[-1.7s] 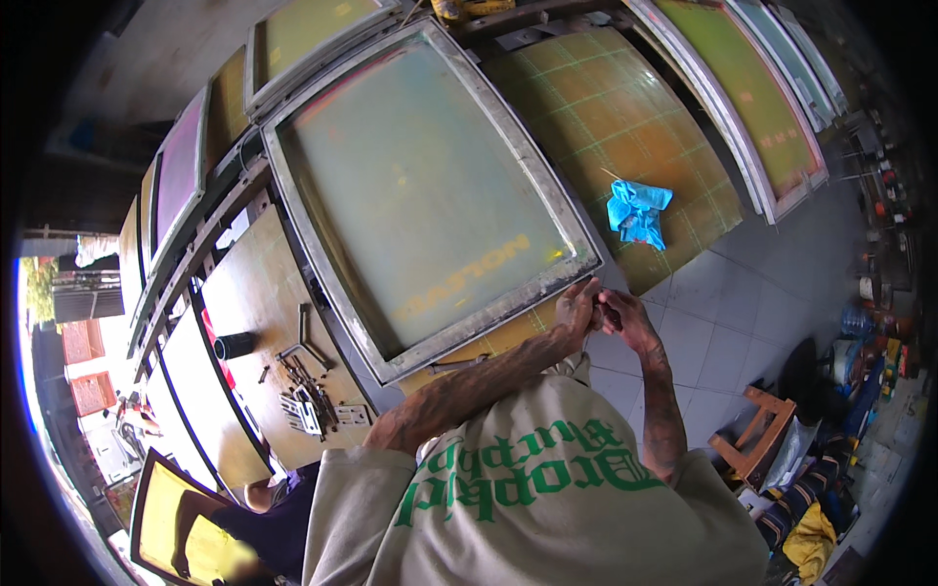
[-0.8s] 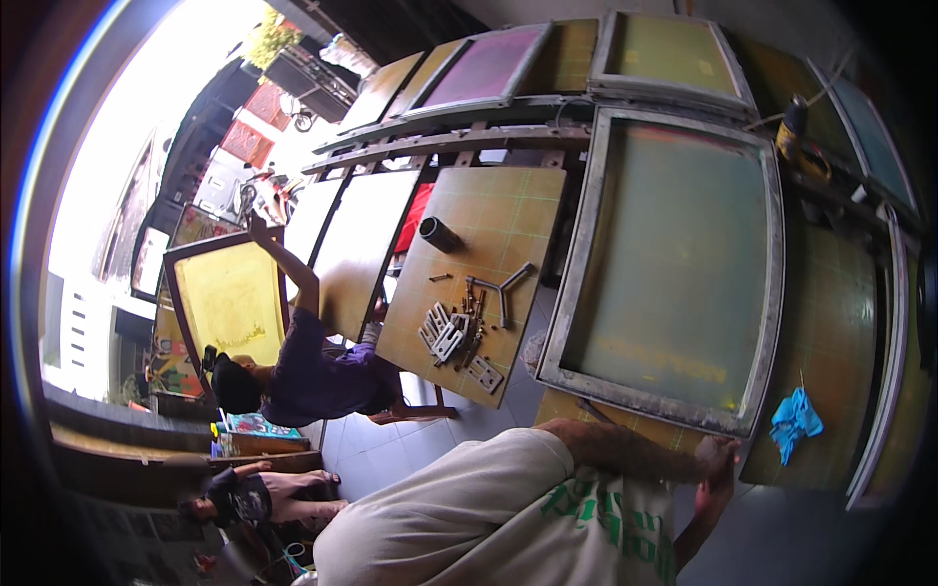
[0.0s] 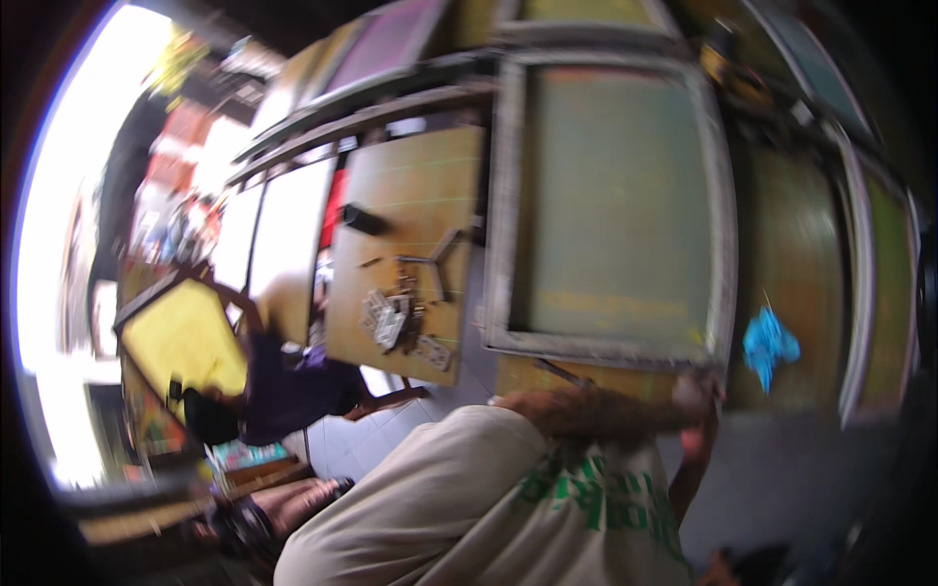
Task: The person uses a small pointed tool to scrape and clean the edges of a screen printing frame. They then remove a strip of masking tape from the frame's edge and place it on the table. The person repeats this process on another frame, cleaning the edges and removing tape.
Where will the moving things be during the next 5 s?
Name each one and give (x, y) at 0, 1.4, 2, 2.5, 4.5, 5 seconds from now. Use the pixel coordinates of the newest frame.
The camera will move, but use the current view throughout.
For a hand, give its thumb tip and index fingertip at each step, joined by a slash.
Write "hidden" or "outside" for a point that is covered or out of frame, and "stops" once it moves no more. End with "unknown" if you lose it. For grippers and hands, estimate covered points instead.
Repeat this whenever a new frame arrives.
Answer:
left hand: (709, 375)/(712, 373) (702, 378)/(698, 384) stops
right hand: (708, 395)/(705, 381) (705, 393)/(691, 389) (704, 393)/(689, 387) (700, 396)/(687, 390) (703, 398)/(689, 392) (699, 398)/(687, 401)

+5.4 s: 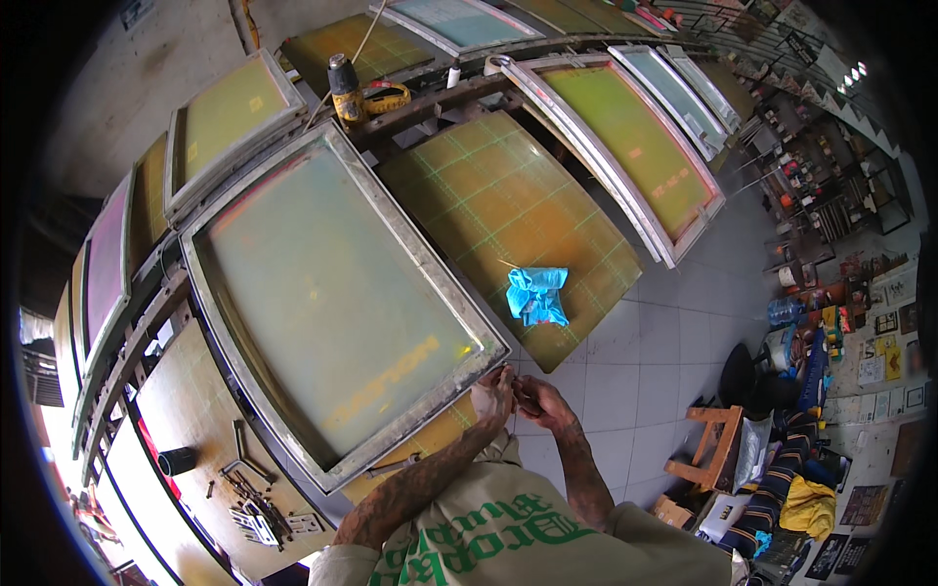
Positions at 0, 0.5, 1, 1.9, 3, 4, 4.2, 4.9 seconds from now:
small metal bolt fitting: (513, 390) (511, 388) (513, 388) (514, 388) (515, 389) (514, 388) (514, 389) (532, 392)
left hand: (508, 365)/(515, 377) (508, 366)/(515, 376) (509, 367)/(515, 378) (509, 367)/(516, 377) (509, 366)/(516, 377) (509, 367)/(516, 378) (509, 367)/(515, 377) (533, 395)/(534, 397)
right hand: (524, 372)/(517, 387) (525, 372)/(517, 387) (523, 373)/(516, 388) (524, 373)/(516, 388) (524, 376)/(516, 389) (523, 376)/(518, 388) (521, 379)/(517, 391) (547, 393)/(542, 384)

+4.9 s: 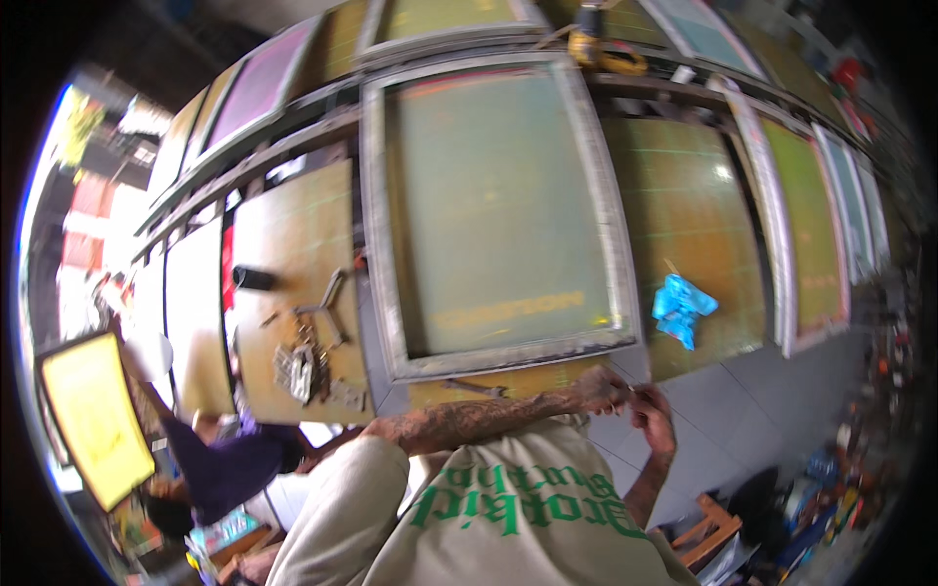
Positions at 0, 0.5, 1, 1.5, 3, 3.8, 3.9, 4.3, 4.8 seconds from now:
gray-green screen with aluminum frame: (495, 208) (495, 208) (495, 208) (492, 202) outside outside stops
small metal bolt fitting: (627, 393) (346, 356) (312, 343) hidden hidden hidden hidden hidden hidden
left hand: (630, 396)/(627, 398) (355, 347)/(356, 345) (324, 356)/(312, 354) (401, 312)/(397, 326) (346, 35)/(345, 36) (390, 38)/(380, 22) (435, 57)/(426, 39) (460, 169)/(460, 136) (769, 300)/(726, 210)
right hand: (637, 402)/(637, 392) (643, 323)/(640, 321) (642, 285)/(645, 282) (638, 308)/(632, 322) (548, 7)/(553, 39) (506, 31)/(518, 24) (488, 98)/(485, 82) (446, 198)/(450, 160) (750, 203)/(732, 141)

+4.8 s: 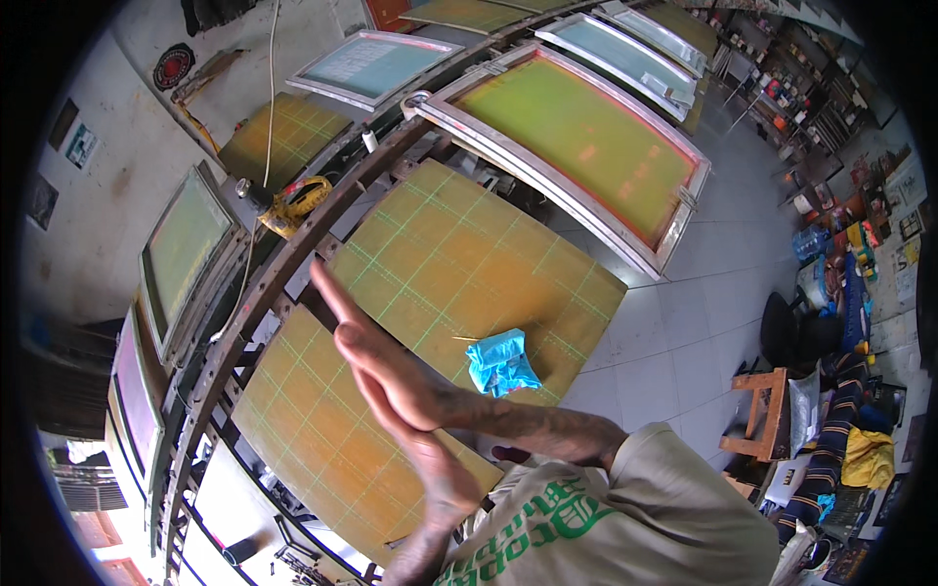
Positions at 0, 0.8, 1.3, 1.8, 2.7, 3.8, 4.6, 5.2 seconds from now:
yellow-green screen with tan taped edges: (579, 139) (579, 139) (579, 139) (584, 132) (707, 89) (304, 419) (333, 435) (320, 457)
left hand: (412, 441)/(344, 373) (409, 395)/(434, 367) (408, 471)/(337, 478) (419, 475)/(387, 466) (559, 355)/(545, 321) (268, 509)/(283, 507) (287, 512)/(298, 508) (361, 570)/(379, 573)
right hand: (333, 370)/(312, 292) (446, 390)/(403, 392) (582, 233)/(600, 202) (595, 203)/(604, 183) unknown

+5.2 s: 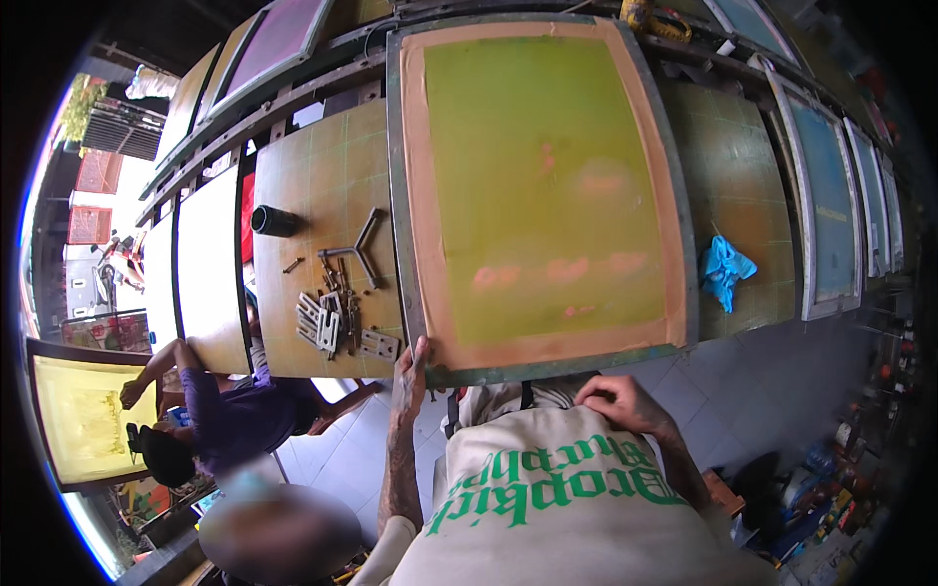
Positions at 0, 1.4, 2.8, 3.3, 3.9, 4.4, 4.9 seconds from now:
yellow-green screen with tan taped edges: (539, 190) (569, 194) (560, 153) (572, 168) (546, 188) (558, 187) (550, 192)
metal wrench: hidden (597, 396) hidden hidden (770, 253) stops
crumpled blue cloth: (724, 271) (724, 271) (724, 271) (724, 271) (724, 271) (721, 275) (745, 298)
left hand: (420, 338)/(430, 355) (381, 306)/(397, 320) (440, 259)/(433, 263) (457, 264)/(458, 270) (421, 280)/(426, 286) (419, 275)/(425, 284) (417, 285)/(405, 282)
right hand: (589, 403)/(581, 401) (594, 399)/(599, 397) (697, 201)/(695, 201) (710, 204)/(702, 207) (693, 234)/(701, 228) (734, 268)/(737, 263) (724, 236)/(725, 231)

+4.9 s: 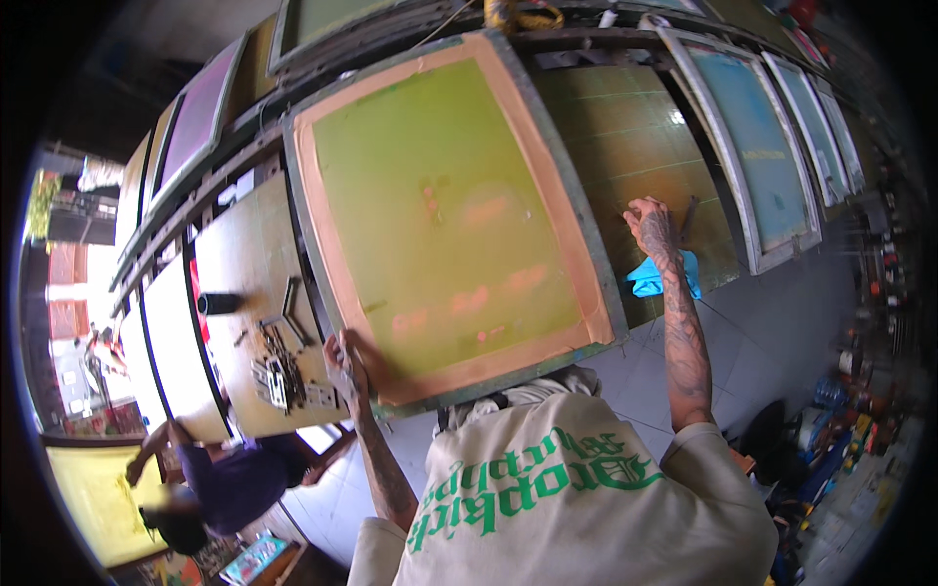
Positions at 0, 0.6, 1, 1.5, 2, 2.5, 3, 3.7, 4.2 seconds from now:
thin pointed stick: hidden (623, 215) (576, 282) (568, 278) (577, 269) (580, 269) (591, 267) (589, 268) (576, 277)
left hand: (342, 337)/(334, 336) (361, 333)/(332, 325) (533, 323)/(532, 302) (546, 313)/(546, 289) (551, 275)/(549, 273) (548, 280)/(550, 273) (428, 417)/(431, 417) (353, 425)/(357, 418) (345, 422)/(344, 426)
right hand: (635, 215)/(635, 210) (623, 229)/(627, 222) (584, 295)/(587, 290) (578, 291)/(580, 284) (587, 280)/(591, 279) (587, 280)/(588, 276) (596, 277)/(595, 272) (594, 275)/(594, 272) (584, 284)/(587, 282)

